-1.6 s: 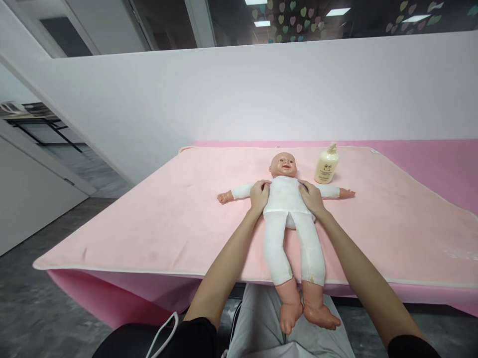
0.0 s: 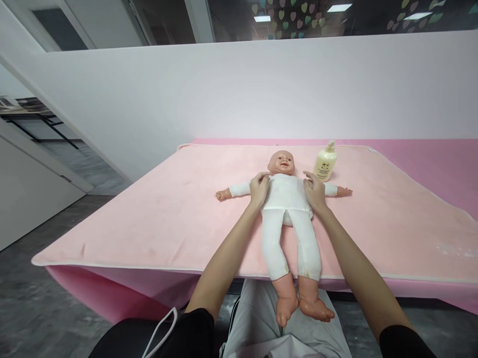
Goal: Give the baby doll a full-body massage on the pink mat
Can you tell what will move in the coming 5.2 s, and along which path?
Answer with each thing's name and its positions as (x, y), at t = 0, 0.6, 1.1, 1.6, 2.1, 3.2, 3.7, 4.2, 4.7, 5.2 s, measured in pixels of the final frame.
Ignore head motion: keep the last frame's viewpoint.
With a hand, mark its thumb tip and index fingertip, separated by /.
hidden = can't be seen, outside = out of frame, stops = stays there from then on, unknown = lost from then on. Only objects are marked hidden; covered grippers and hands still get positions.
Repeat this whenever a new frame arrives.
left hand: (267, 176)/(273, 174) (305, 139)/(315, 142) (307, 137)/(320, 138) (309, 136)/(321, 139) (295, 173)/(289, 189) (266, 189)/(268, 176) (259, 191)/(265, 182) (276, 189)/(279, 186) (295, 203)/(294, 188) (273, 191)/(273, 180)
right hand: (308, 179)/(304, 171) (332, 155)/(328, 140) (333, 150)/(328, 137) (336, 153)/(329, 139) (320, 170)/(313, 154) (282, 196)/(273, 196) (272, 199)/(267, 191) (295, 186)/(298, 179) (300, 186)/(297, 180) (292, 188)/(286, 183)

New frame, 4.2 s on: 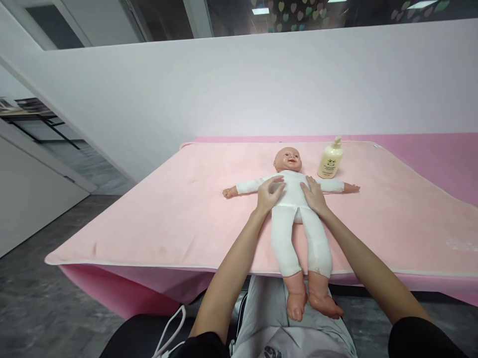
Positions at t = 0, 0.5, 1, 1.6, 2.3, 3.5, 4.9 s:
left hand: (284, 187)/(286, 183) (302, 201)/(301, 185) (280, 188)/(279, 178) (269, 189)/(275, 181) (299, 202)/(301, 192) (267, 190)/(274, 179) unknown
right hand: (302, 184)/(304, 177) (307, 183)/(303, 178) (300, 186)/(294, 180) (278, 197)/(272, 189) (302, 181)/(301, 174) (282, 190)/(280, 179) (278, 195)/(270, 197)

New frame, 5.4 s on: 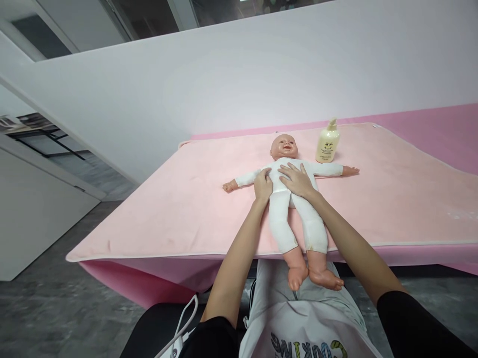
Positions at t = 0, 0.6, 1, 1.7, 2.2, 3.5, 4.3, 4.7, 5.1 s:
left hand: (266, 178)/(271, 169) (298, 183)/(301, 176) (278, 169)/(274, 162) (265, 179)/(268, 167) (286, 179)/(296, 176) (243, 175)/(242, 174) (226, 179)/(224, 173) (265, 178)/(268, 177) (264, 178)/(266, 186)
right hand: (280, 177)/(277, 170) (300, 166)/(298, 160) (283, 179)/(277, 177) (280, 177)/(279, 166) (302, 166)/(300, 160) (334, 164)/(338, 167) (358, 164)/(362, 163) (309, 169)/(303, 167) (314, 171)/(315, 170)

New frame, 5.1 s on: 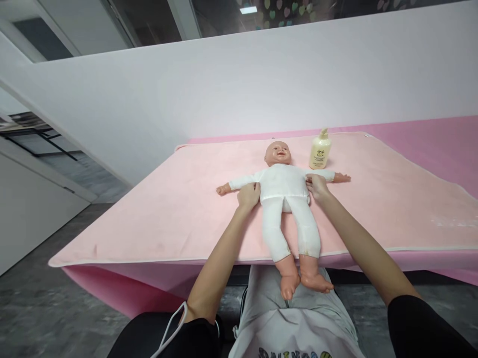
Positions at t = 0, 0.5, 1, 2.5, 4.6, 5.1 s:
left hand: (259, 184)/(260, 191) (245, 177)/(247, 176) (246, 175)/(246, 174) (263, 181)/(265, 169) (243, 175)/(235, 171) unknown
right hand: (307, 177)/(308, 177) (321, 172)/(315, 173) unknown

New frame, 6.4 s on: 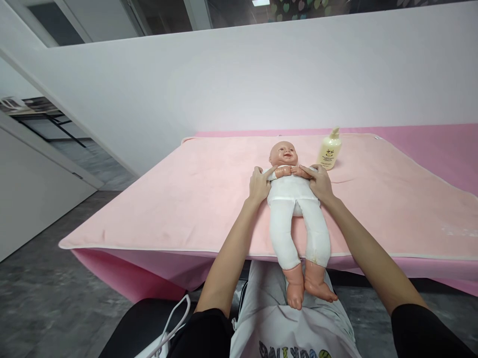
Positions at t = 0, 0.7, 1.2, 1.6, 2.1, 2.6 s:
left hand: (265, 180)/(275, 167) (266, 176)/(262, 157) (260, 170)/(247, 158) (240, 168)/(240, 170) (239, 173)/(235, 172) unknown
right hand: (312, 177)/(299, 167) (311, 172)/(313, 160) (326, 163)/(329, 160) (338, 164)/(342, 159) (340, 169)/(352, 167) (329, 165)/(348, 152)

